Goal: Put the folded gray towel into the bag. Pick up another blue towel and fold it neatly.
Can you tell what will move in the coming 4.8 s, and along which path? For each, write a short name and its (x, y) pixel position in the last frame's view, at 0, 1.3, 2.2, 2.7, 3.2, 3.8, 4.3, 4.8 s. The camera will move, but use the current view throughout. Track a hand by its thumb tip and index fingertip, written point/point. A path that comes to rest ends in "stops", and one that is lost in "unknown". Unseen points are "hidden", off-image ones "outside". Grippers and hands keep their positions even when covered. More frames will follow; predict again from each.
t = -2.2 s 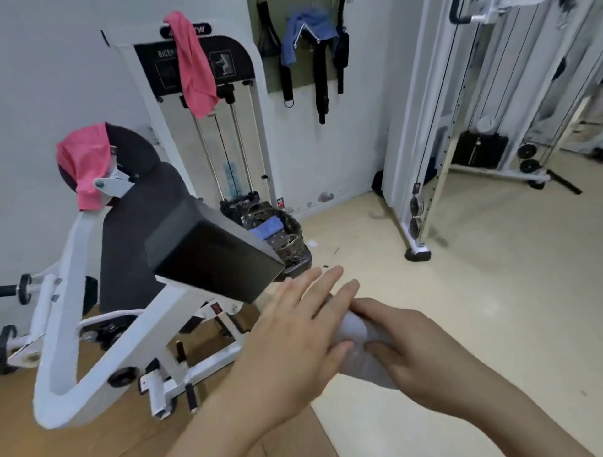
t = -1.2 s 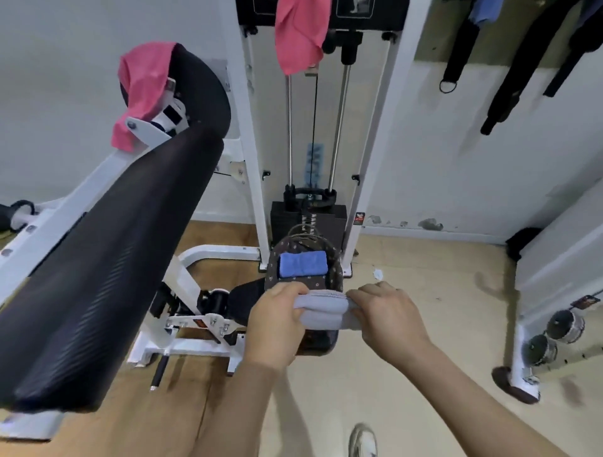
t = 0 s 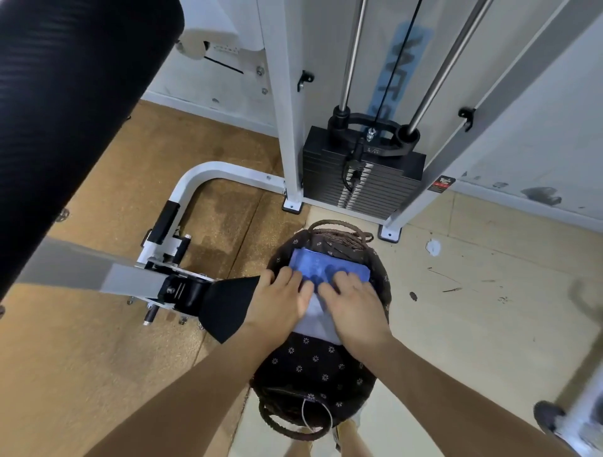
left hand: (281, 314)/(291, 301) (389, 223)/(435, 219) unknown
right hand: (338, 328)/(330, 299) outside/(588, 219) unknown

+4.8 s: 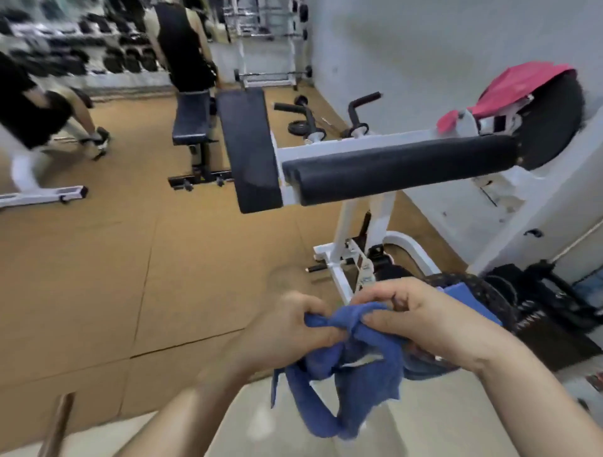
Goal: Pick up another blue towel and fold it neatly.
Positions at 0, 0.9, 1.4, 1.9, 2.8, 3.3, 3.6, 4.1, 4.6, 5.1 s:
blue towel: (349, 363) (154, 112) (232, 59) (267, 68) (356, 124) (395, 150) (392, 148) (396, 123) (380, 110) (366, 126)
left hand: (343, 328)/(327, 335) (157, 121)/(163, 116) (217, 66)/(221, 68) (268, 35)/(269, 32) (436, 77)/(430, 79) (514, 127)/(518, 131) (513, 124)/(527, 125) (326, 135)/(327, 138) (334, 124)/(337, 129) (303, 148)/(309, 152)
right hand: (358, 316)/(348, 321) (177, 36)/(168, 40) (284, 4)/(275, 0) (302, 63)/(298, 62) (371, 124)/(364, 130) (403, 141)/(391, 142) (405, 140)/(391, 147) (331, 149)/(328, 151) (338, 140)/(335, 137) (327, 156)/(330, 146)

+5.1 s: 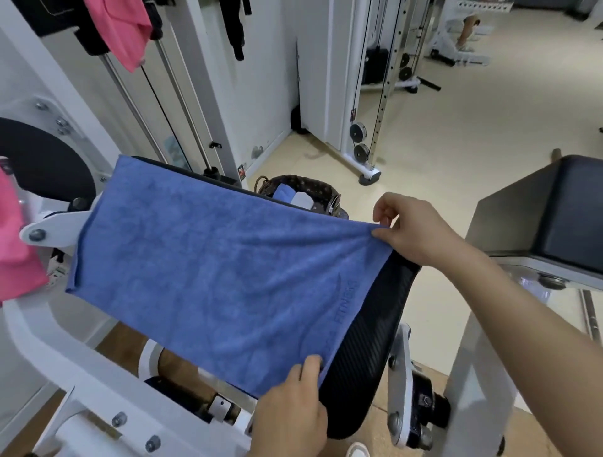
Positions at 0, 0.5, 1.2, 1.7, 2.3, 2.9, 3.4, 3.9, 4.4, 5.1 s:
blue towel: (231, 273) (238, 278) (214, 275) (165, 259) (156, 250) (136, 236) (150, 238) (87, 247) (88, 271) (208, 270)
left hand: (316, 387)/(323, 353) (349, 409)/(350, 400) (237, 370)/(244, 362) (107, 329)/(108, 322) (75, 297)/(71, 277) (47, 276)/(47, 273) (73, 279)/(71, 278) outside outside (166, 176)/(165, 174)
right hand: (376, 232)/(376, 223) (377, 246)/(360, 239) (352, 244)/(342, 252) (196, 166)/(204, 171) (151, 159)/(144, 169) (113, 143)/(115, 148) (132, 156)/(116, 160) (138, 147)/(116, 151) (217, 196)/(180, 199) (302, 211)/(293, 213)

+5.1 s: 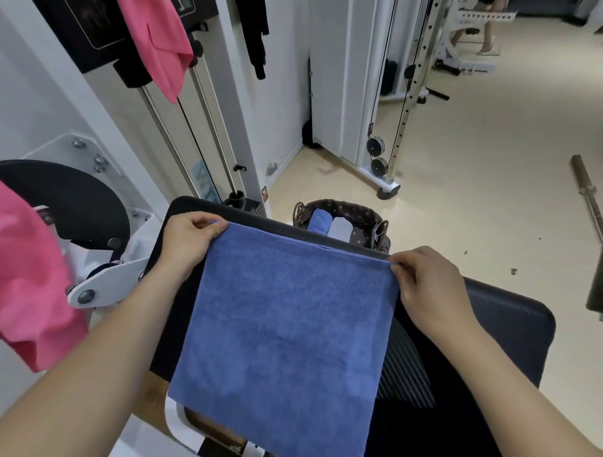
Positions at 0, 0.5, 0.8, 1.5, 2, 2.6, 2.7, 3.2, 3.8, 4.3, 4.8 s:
blue towel: (292, 339) (291, 326) (292, 326) (295, 319) (294, 322) (294, 329) (294, 313) (301, 288) (301, 289) (287, 319) (275, 333)
left hand: (226, 222)/(227, 221) (236, 206)/(231, 199) (183, 324)/(186, 316) (177, 362)/(171, 362) (177, 369)/(171, 370) (166, 347)/(175, 339) (176, 300)/(181, 292) (224, 226)/(224, 225) (227, 224)/(228, 221) (202, 355)/(205, 358) (213, 389)/(202, 373)
right hand: (399, 264)/(385, 266) (402, 254)/(395, 249) (333, 383)/(341, 381) outside outside (368, 416)/(346, 419) (385, 352)/(365, 352) (405, 262)/(392, 253) (400, 268)/(393, 266) (323, 216)/(316, 216) (275, 324)/(267, 298)

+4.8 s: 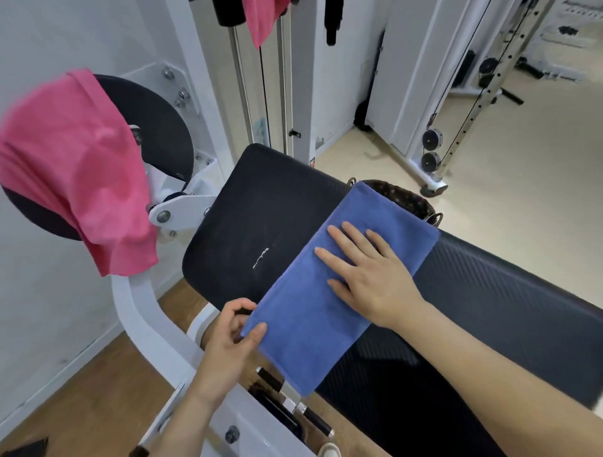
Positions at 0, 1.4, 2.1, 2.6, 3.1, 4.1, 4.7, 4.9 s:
blue towel: (334, 287) (346, 271) (338, 299) (337, 288) (343, 286) (341, 283) (344, 290) (348, 342)
left hand: (267, 324)/(259, 307) (285, 347)/(304, 329) (342, 278)/(343, 274) (330, 240)/(334, 234) (323, 235)/(330, 227) (325, 341)/(333, 308) (324, 325)/(330, 311) (336, 383)/(344, 367)
right hand: (333, 280)/(326, 255) (309, 350)/(323, 356) (385, 249)/(358, 260) (385, 269)/(383, 267) (378, 253)/(388, 244) (385, 312)/(367, 290) (375, 348)/(371, 322) (384, 396)/(381, 369)

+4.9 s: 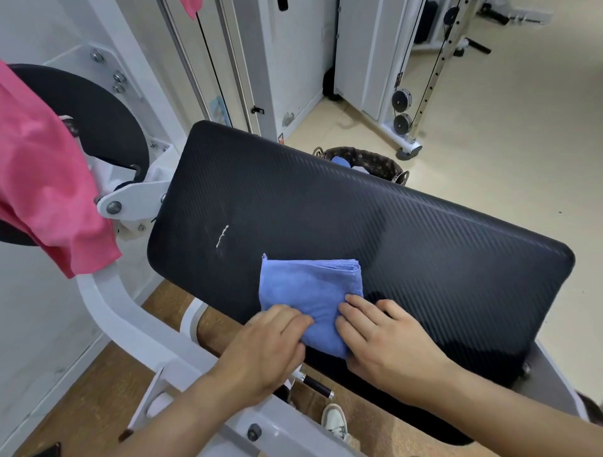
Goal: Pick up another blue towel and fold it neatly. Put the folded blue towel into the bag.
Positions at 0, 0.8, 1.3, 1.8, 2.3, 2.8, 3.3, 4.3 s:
blue towel: (311, 302) (313, 277) (314, 274) (396, 347) outside outside outside outside
left hand: (303, 341)/(311, 326) (287, 270)/(269, 245) (311, 289)/(316, 273) (379, 350)/(379, 336) outside outside outside outside
right hand: (349, 347)/(347, 323) (351, 284)/(351, 258) (348, 275)/(353, 260) (429, 366)/(411, 249) outside outside outside outside

